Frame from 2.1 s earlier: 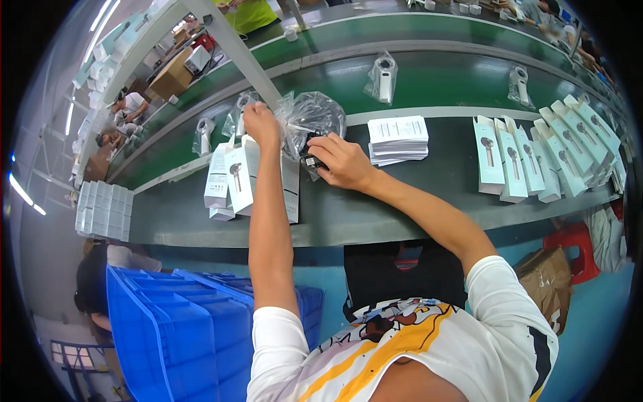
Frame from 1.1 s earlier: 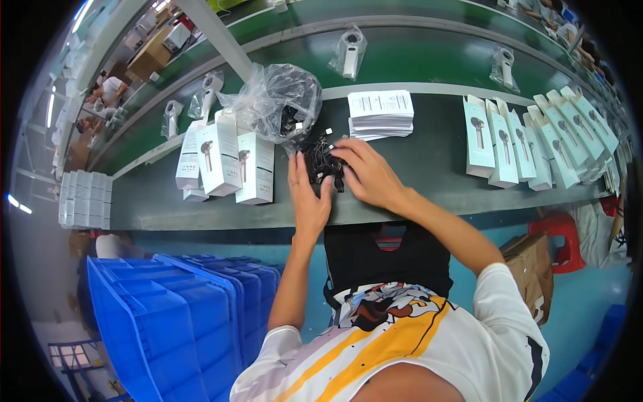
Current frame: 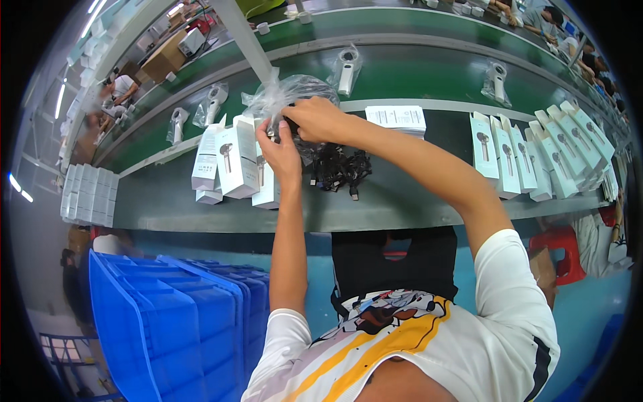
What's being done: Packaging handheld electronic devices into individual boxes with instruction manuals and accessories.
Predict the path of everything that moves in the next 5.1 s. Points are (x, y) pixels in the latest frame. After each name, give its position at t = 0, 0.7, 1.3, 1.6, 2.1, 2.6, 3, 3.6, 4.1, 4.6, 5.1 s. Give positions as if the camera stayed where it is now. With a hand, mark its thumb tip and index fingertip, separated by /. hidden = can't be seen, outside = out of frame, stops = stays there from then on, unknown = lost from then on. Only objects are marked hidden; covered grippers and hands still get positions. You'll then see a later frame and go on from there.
bunch of black USB cables: (339, 169) (339, 169) (346, 167) (350, 165) (352, 165) (384, 149) stops
handful of black USB cables: hidden (298, 125) (337, 163) (339, 161) hidden hidden hidden hidden hidden hidden hidden
coiled black USB cable: hidden hidden hidden hidden (356, 157) (400, 145) (411, 119) (392, 120) stops
left hand: (283, 122)/(268, 119) (267, 120)/(267, 120) (354, 187)/(332, 157) (331, 182)/(325, 158) (349, 185)/(338, 156) (376, 142)/(373, 113) (382, 134)/(384, 111) (382, 129)/(378, 122) (381, 126)/(377, 120) (379, 120)/(376, 117) (376, 119)/(376, 116)
right hand: (298, 130)/(287, 118) (308, 132)/(297, 121) (368, 190)/(369, 173) (344, 193)/(354, 178) (368, 174)/(364, 166) (401, 148)/(397, 152) (423, 125)/(420, 120) (406, 123)/(404, 115) (404, 126)/(403, 118) stops

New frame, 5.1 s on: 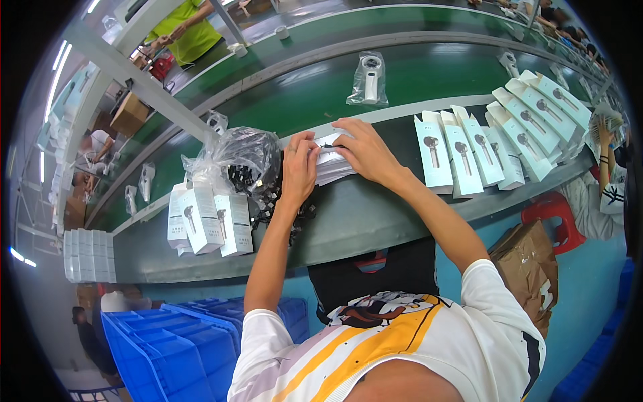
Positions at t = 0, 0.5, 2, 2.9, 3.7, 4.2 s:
coiled black USB cable: (333, 147) (335, 169) (411, 193) hidden hidden hidden
white instruction leaflet: (329, 147) (324, 163) (412, 190) hidden hidden hidden
mint green product box: (434, 153) (434, 153) (377, 208) (365, 217) (151, 233) (177, 213)
left hand: (316, 151)/(315, 148) (304, 156)/(325, 144) (360, 239)/(373, 193) (356, 241)/(367, 204) (157, 241)/(132, 233) (178, 211)/(167, 202)
right hand: (340, 151)/(339, 143) (348, 171)/(344, 161) (422, 189)/(419, 185) (403, 202)/(395, 201) (353, 209)/(345, 207) (314, 192)/(299, 179)

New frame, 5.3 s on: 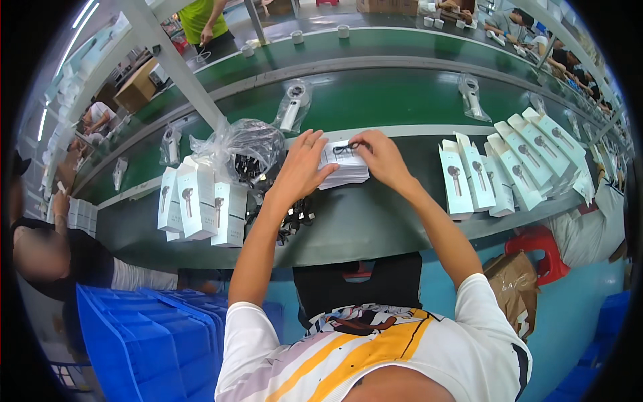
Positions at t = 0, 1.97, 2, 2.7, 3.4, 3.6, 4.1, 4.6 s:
coiled black USB cable: (344, 149) (341, 154) (341, 153) (345, 155) (360, 211) (364, 229) stops
white instruction leaflet: (342, 155) (342, 155) (342, 155) (341, 152) (353, 216) (360, 226) (359, 228) (365, 228)
left hand: (331, 164)/(320, 130) (340, 170)/(334, 144) (339, 170)/(335, 142) (338, 159)/(334, 147) (330, 207)/(333, 208) (345, 222)/(341, 215) (352, 230)/(351, 222) (354, 239)/(355, 224)
right hand: (359, 148)/(354, 142) (356, 156)/(352, 150) (356, 155)/(353, 150) (358, 159)/(351, 153) (379, 211)/(375, 205) (379, 234)/(376, 227) (375, 228)/(373, 224) (379, 232)/(377, 227)

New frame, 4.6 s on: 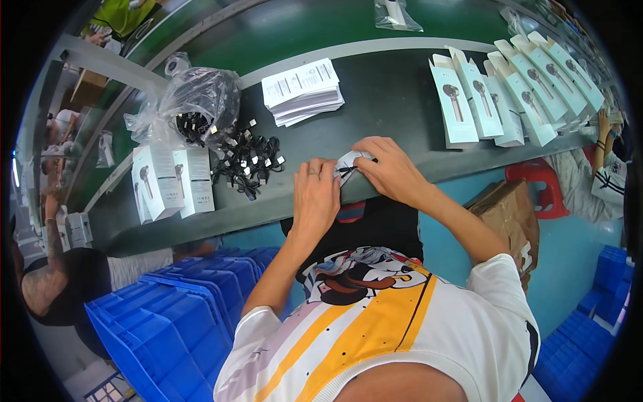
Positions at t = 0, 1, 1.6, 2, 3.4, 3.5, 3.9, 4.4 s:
left hand: (336, 180)/(335, 163) (336, 184)/(338, 161) (336, 181)/(338, 162) (333, 177)/(336, 164) (338, 159)/(335, 162) (341, 160)/(338, 162) (343, 155)/(338, 156) (348, 166)/(344, 155)
right hand: (364, 169)/(362, 164) (366, 171)/(364, 165) (363, 167)/(362, 162) (365, 164)/(364, 158) (369, 175)/(370, 171) (368, 175)/(369, 171) (369, 181)/(369, 177) (370, 183)/(371, 179)

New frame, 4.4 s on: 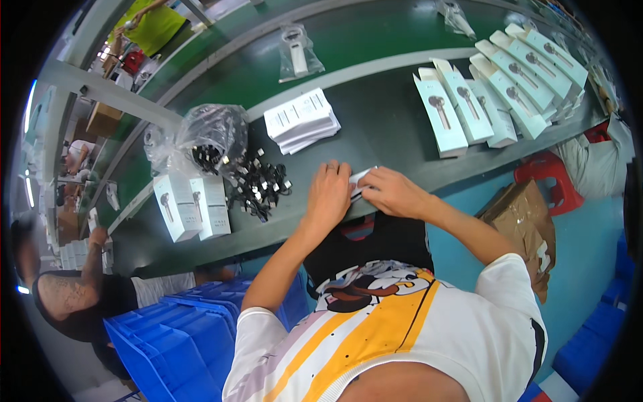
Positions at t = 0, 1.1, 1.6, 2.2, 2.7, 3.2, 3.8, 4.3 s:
coiled black USB cable: (357, 194) (354, 186) hidden hidden (430, 161) (393, 177) hidden hidden
white instruction leaflet: (360, 184) (345, 187) (356, 187) (369, 188) (422, 157) (387, 174) hidden hidden
mint green product box: (441, 113) (441, 113) (442, 114) (393, 118) (339, 179) (341, 188) (346, 190) (329, 194)
left hand: (350, 186)/(345, 176) (284, 97)/(286, 89) (456, 134)/(436, 96) (380, 156)/(377, 113) (312, 220)/(317, 176) (308, 223)/(321, 182) (325, 221)/(326, 180) (319, 226)/(312, 190)
right hand: (371, 200)/(372, 196) (367, 190)/(366, 184) (377, 195)/(373, 186) (386, 199)/(378, 193) (439, 165)/(436, 164) (402, 175)/(397, 171) (371, 191)/(359, 188) (357, 183)/(350, 172)

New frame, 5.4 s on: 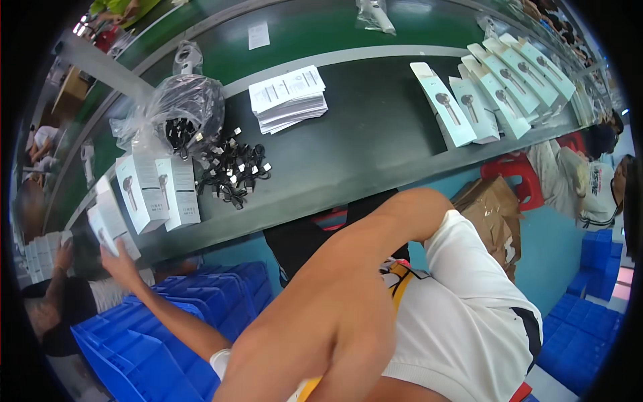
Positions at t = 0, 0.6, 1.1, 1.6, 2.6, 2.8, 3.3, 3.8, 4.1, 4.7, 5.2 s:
mint green product box: (113, 226) (118, 250) hidden hidden hidden hidden hidden hidden hidden hidden hidden
coiled black USB cable: hidden hidden hidden hidden (326, 157) (322, 163) (319, 161) (455, 103) (407, 121) (420, 130) (377, 140)
white instruction leaflet: (258, 36) (258, 36) (236, 38) (217, 57) (321, 158) (320, 161) (320, 166) (450, 103) (402, 119) (416, 130) (381, 143)
mint green product box: (446, 108) (446, 108) (446, 108) (446, 108) (446, 108) (446, 108) (446, 108) (446, 108) (417, 96) (378, 137) (336, 160)
left hand: (121, 242)/(102, 247) (115, 176)/(108, 157) (240, 46)/(232, 45) (214, 63)/(204, 63) (304, 174)/(299, 155) (303, 169)/(301, 157) (304, 169)/(309, 155) (387, 120)/(377, 100) (403, 126)/(383, 86) (346, 170)/(358, 127) (315, 190)/(315, 147)

